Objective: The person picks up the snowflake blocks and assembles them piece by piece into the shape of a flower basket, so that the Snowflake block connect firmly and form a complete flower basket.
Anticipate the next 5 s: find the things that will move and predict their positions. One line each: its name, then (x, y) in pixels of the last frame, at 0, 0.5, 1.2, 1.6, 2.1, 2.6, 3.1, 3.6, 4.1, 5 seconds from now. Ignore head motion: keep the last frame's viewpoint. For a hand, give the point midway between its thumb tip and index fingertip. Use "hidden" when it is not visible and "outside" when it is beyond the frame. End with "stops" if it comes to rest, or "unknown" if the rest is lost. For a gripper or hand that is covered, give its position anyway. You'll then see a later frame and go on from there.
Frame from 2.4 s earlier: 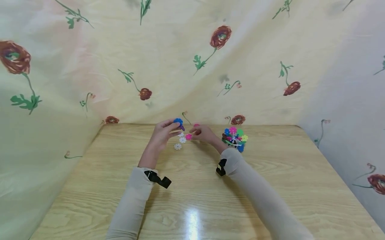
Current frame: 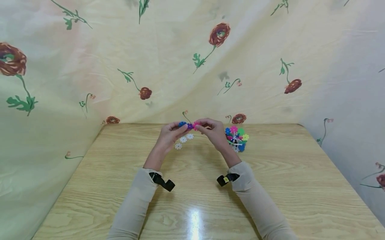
blue and purple joined snowflake blocks: (184, 125) (185, 126) (183, 128) (174, 132) (170, 131) (165, 125) (169, 126) (177, 135) (179, 135) (167, 133)
pink snowflake block: (196, 125) (195, 128) (194, 127) (182, 123) (177, 121) (178, 122) (181, 124) (183, 124) (185, 125) (172, 121)
white snowflake block: (190, 136) (190, 136) (190, 136) (190, 136) (189, 137) (193, 137) (195, 125) (192, 123) (190, 124) (176, 116)
left hand: (192, 125) (195, 126) (198, 126) (188, 122) (182, 119) (184, 120) (188, 122) (189, 123) (191, 123) (180, 116)
right hand: (202, 124) (201, 125) (199, 123) (194, 118) (194, 135) (198, 138) (200, 123) (197, 123) (196, 124) (191, 136)

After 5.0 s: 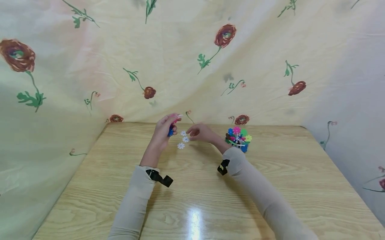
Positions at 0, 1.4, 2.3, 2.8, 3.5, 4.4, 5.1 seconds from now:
blue and purple joined snowflake blocks: (171, 133) (175, 134) (177, 133) (174, 137) (169, 140) (170, 141) (173, 143)
pink snowflake block: (176, 121) (182, 119) (180, 119) (179, 121) (172, 130) (174, 132) (174, 126)
white snowflake block: (180, 116) (185, 120) (188, 118) (185, 120) hidden hidden hidden
white snowflake block: (186, 139) (196, 117) (194, 116) (191, 117) (179, 118) (183, 121) (185, 123)
white snowflake block: (181, 145) (181, 145) (181, 145) (181, 145) (181, 145) (181, 146) (193, 140)
left hand: (184, 115) (191, 118) (193, 118) (193, 118) (184, 117) (189, 120) (193, 123)
right hand: (194, 136) (203, 116) (201, 114) (199, 116) (191, 123) (187, 147) (199, 141)

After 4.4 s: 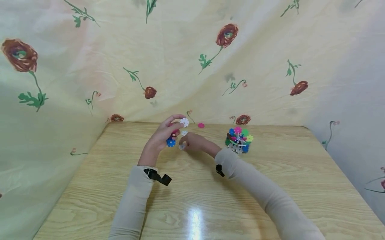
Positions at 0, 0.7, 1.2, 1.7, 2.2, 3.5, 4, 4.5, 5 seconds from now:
white snowflake block: (184, 123) (186, 124) (185, 121) (186, 121) (188, 122) (184, 120) (177, 117) stops
white snowflake block: (182, 146) (195, 140) (197, 125) (197, 124) (196, 124) (191, 123) (185, 118) stops
right hand: (188, 147) (200, 141) (203, 125) (202, 124) (202, 124) (200, 122) (198, 128) (192, 133) (191, 134)

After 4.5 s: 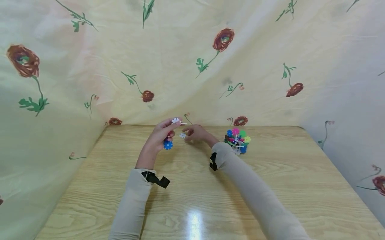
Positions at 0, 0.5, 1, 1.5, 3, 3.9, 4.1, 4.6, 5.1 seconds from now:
blue and purple joined snowflake blocks: (168, 144) (167, 144) (168, 145) (168, 146) (173, 148) (177, 154) (177, 154) (171, 150) (170, 150)
white snowflake block: (176, 121) (174, 121) (174, 122) (174, 122) (179, 124) (177, 129) (177, 130) (167, 125) (166, 124)
white snowflake block: (183, 135) (183, 137) (187, 143) (194, 134) (194, 130) (192, 132) (191, 132) (181, 126) (180, 124)
left hand: (186, 121) (185, 121) (184, 121) (186, 121) (191, 124) (193, 127) (193, 128) (184, 123) (183, 122)
right hand: (190, 135) (189, 137) (194, 142) (200, 129) (200, 123) (198, 126) (196, 126) (199, 118) (202, 125)

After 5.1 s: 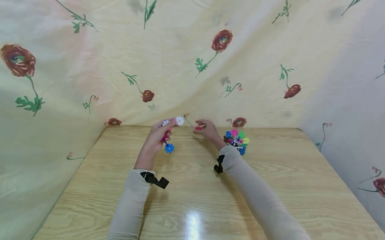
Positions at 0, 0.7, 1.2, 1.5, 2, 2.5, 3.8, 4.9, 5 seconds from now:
blue and purple joined snowflake blocks: (169, 148) (169, 148) (171, 148) (172, 150) (173, 150) (175, 150) (178, 152) (173, 149) (170, 148)
pink snowflake block: (165, 138) (164, 139) (166, 139) (167, 140) (167, 141) (169, 140) (172, 142) (163, 141) (160, 140)
white snowflake block: (179, 121) (180, 121) (181, 122) (182, 123) (182, 122) (183, 122) (186, 122) (172, 119) (170, 118)
pink snowflake block: (199, 128) (198, 130) (196, 132) (196, 133) (193, 127) (192, 122) (193, 124) (178, 121) (175, 120)
left hand: (182, 121) (182, 121) (184, 121) (185, 122) (185, 122) (185, 121) (190, 123) (180, 119) (177, 118)
right hand: (201, 126) (202, 130) (201, 132) (201, 134) (198, 126) (199, 120) (198, 123) (189, 122) (188, 122)

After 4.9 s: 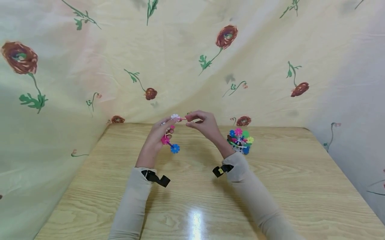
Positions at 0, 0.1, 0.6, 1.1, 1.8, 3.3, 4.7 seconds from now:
blue and purple joined snowflake blocks: (175, 148) (172, 147) (166, 147) (166, 146) (171, 148) (180, 154) (183, 149)
pink snowflake block: (165, 140) (163, 139) (157, 138) (157, 139) (162, 139) (172, 144) (174, 140)
white snowflake block: (167, 133) (165, 132) (158, 131) (158, 131) (164, 132) hidden (176, 132)
white snowflake block: (163, 123) (160, 122) (156, 122) (156, 121) hidden (174, 128) (178, 128)
white snowflake block: (175, 117) (172, 116) (168, 116) (167, 115) (174, 117) (186, 124) (187, 119)
pink snowflake block: (180, 119) (178, 118) (173, 119) (172, 118) (179, 120) (192, 126) (193, 122)
pink snowflake block: hidden hidden (170, 127) (171, 127) (180, 138) (200, 129) (200, 126)
left hand: (183, 118) (180, 117) (174, 116) (173, 116) (180, 117) (192, 124) (190, 118)
right hand: (192, 120) (191, 120) (182, 127) (177, 129) (186, 140) (207, 126) (206, 123)

